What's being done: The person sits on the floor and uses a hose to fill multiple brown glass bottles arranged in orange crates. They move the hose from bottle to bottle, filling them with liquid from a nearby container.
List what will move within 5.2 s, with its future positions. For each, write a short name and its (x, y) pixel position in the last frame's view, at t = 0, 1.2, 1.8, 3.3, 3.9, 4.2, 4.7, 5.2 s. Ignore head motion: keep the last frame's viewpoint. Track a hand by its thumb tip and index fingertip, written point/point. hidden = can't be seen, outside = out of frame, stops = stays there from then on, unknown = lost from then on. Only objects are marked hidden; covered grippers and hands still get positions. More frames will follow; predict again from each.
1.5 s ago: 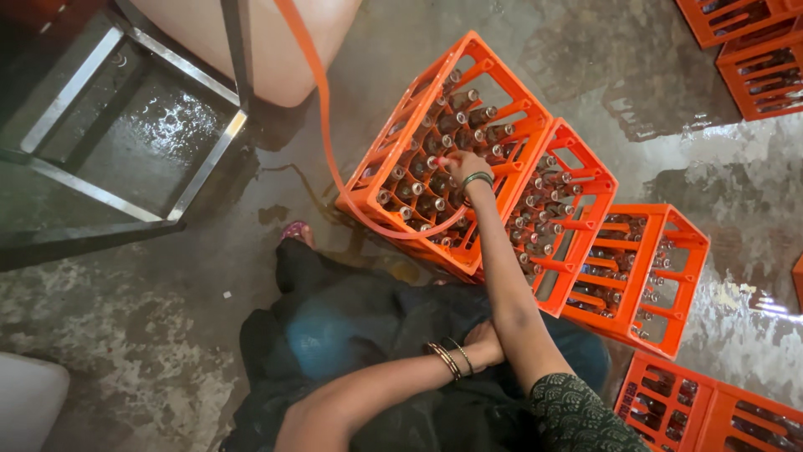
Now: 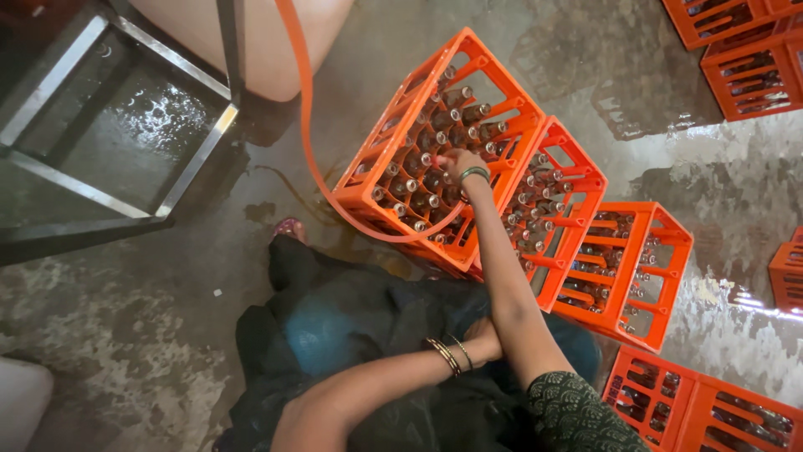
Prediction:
left hand: (521, 337)/(505, 330) (526, 343)/(508, 345) (527, 345)/(509, 343) (526, 356)/(511, 353) (524, 359)/(509, 354) (519, 356)/(506, 354) (523, 338)/(511, 341) (530, 333)/(517, 335)
right hand: (440, 161)/(448, 157) (458, 175)/(465, 171) (457, 177)/(464, 173) (469, 190)/(478, 189) (468, 189)/(477, 187) (484, 181)/(496, 182) (486, 170)/(494, 170) (481, 168)/(498, 179)

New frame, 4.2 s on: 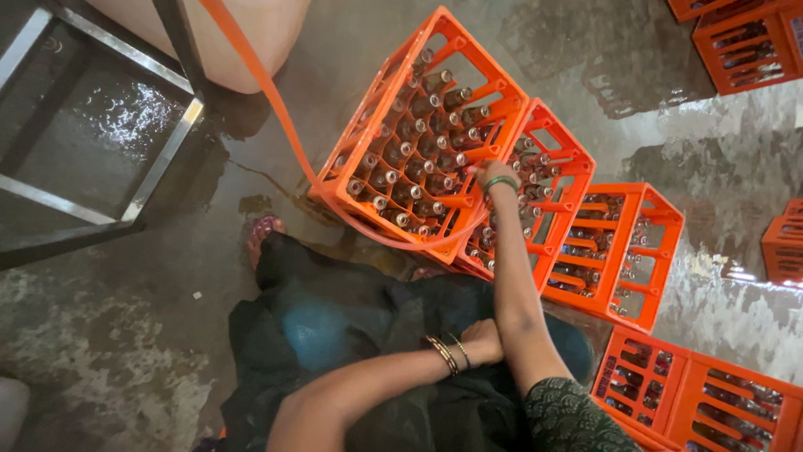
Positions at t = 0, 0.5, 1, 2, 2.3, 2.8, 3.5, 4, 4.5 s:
left hand: (512, 341)/(499, 340) (514, 323)/(502, 327) (520, 318)/(508, 321) (510, 324)/(499, 329) (513, 316)/(504, 321) (519, 306)/(508, 305) (519, 306)/(507, 300) (515, 307)/(507, 314) (503, 292)/(504, 302)
right hand: (467, 168)/(479, 169) (468, 157)/(477, 157) (464, 156)/(482, 165) (464, 147)/(477, 148) (460, 144)/(459, 143) (443, 142)/(451, 142) (444, 142)/(455, 144) (447, 132)/(453, 128) (427, 128)/(436, 128)

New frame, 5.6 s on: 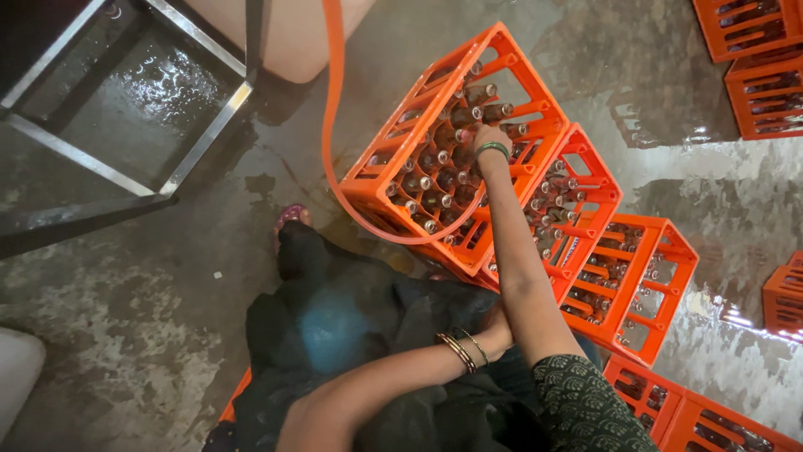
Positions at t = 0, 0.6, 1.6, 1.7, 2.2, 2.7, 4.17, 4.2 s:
orange hose with red nozzle: (334, 186) (334, 182) (333, 184) (335, 184) (326, 183) (310, 179) (318, 178) (319, 178)
left hand: (524, 304)/(524, 307) (512, 298)/(522, 315) (513, 287)/(524, 293) (513, 286)/(522, 294) (511, 288)/(522, 293) (509, 271)/(526, 273) stops
right hand: (466, 133)/(475, 132) (461, 118)/(462, 110) (451, 116)/(453, 105) (452, 115)/(455, 104) (451, 111)/(456, 107) (466, 89)/(472, 87) stops

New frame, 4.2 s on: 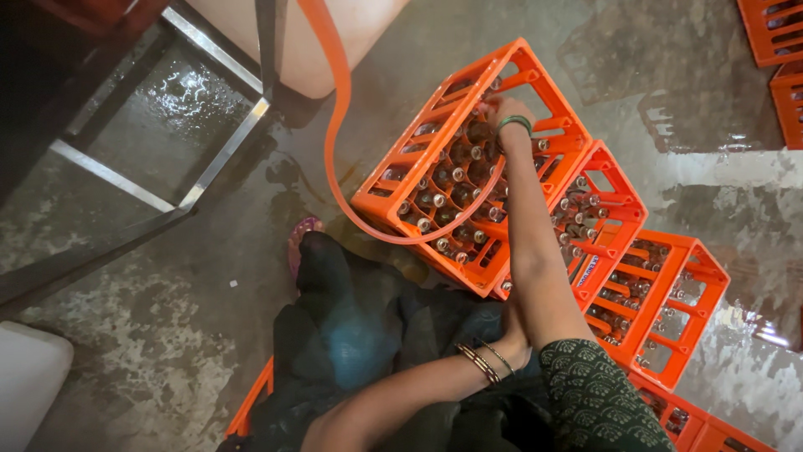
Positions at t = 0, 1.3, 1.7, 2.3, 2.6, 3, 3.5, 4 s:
left hand: (521, 288)/(539, 295) (520, 299)/(541, 304) (521, 301)/(540, 307) (529, 323)/(545, 334) (528, 319)/(546, 328) (529, 316)/(548, 322) (528, 316)/(548, 325) (540, 330)/(559, 338)
right hand: (484, 107)/(488, 101) (503, 130)/(505, 129) (503, 129)/(506, 127) (516, 151)/(525, 149) (516, 149)/(531, 152) (517, 149)/(525, 148) (519, 151)/(526, 148) (529, 154)/(536, 150)

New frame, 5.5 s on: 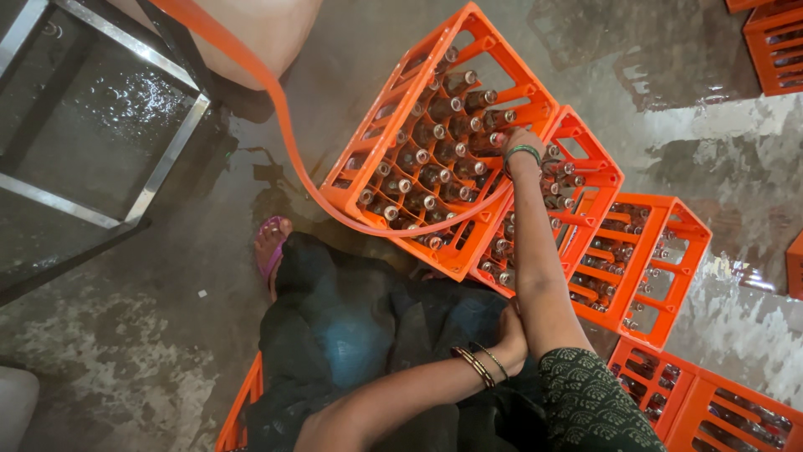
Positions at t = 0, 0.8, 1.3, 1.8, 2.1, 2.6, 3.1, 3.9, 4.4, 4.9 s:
orange hose with red nozzle: (306, 183) (303, 166) (325, 165) (327, 162) (327, 160) (325, 156) (329, 151) (334, 148) (329, 149) (325, 146)
left hand: (515, 299)/(536, 306) (541, 273)/(544, 278) (580, 278)/(543, 275) (592, 294)/(539, 277) (599, 306)/(543, 283) (596, 314)/(552, 289) (582, 302)/(540, 274) (575, 292)/(532, 272) (575, 293)/(531, 275) (578, 296)/(538, 276)
right hand: (500, 134)/(509, 137) (540, 113)/(547, 113) (525, 109)/(531, 108) (523, 111)/(527, 112) (522, 111)/(527, 111) (530, 96)/(531, 97) (504, 88)/(508, 89) (499, 86)/(505, 88) (498, 88)/(504, 88) (498, 62)/(498, 65)

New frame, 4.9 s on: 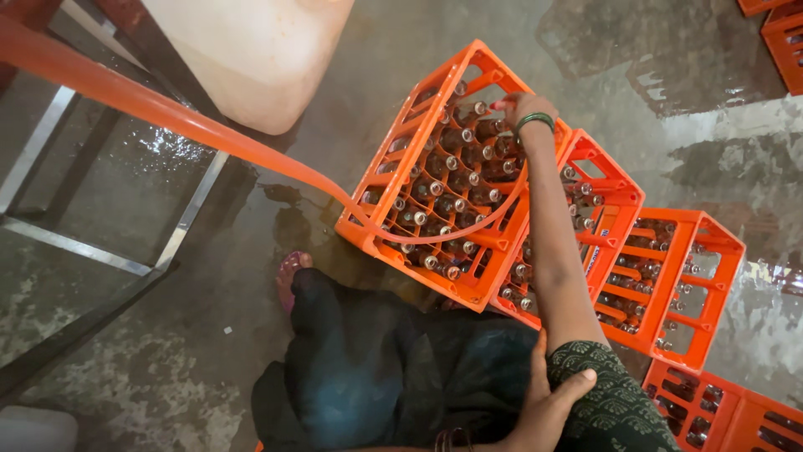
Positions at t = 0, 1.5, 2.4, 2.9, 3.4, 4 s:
orange hose with red nozzle: (334, 191) (336, 193) (333, 185) (345, 190) (327, 202) (323, 209)
left hand: (587, 367)/(548, 333) (578, 362)/(535, 325) (569, 356)/(529, 321) outside unknown
right hand: (503, 101)/(503, 104) (492, 109)/(494, 102) (482, 84)/(480, 77) (483, 115)/(493, 110) (489, 110)/(492, 109) (484, 110)/(486, 108)

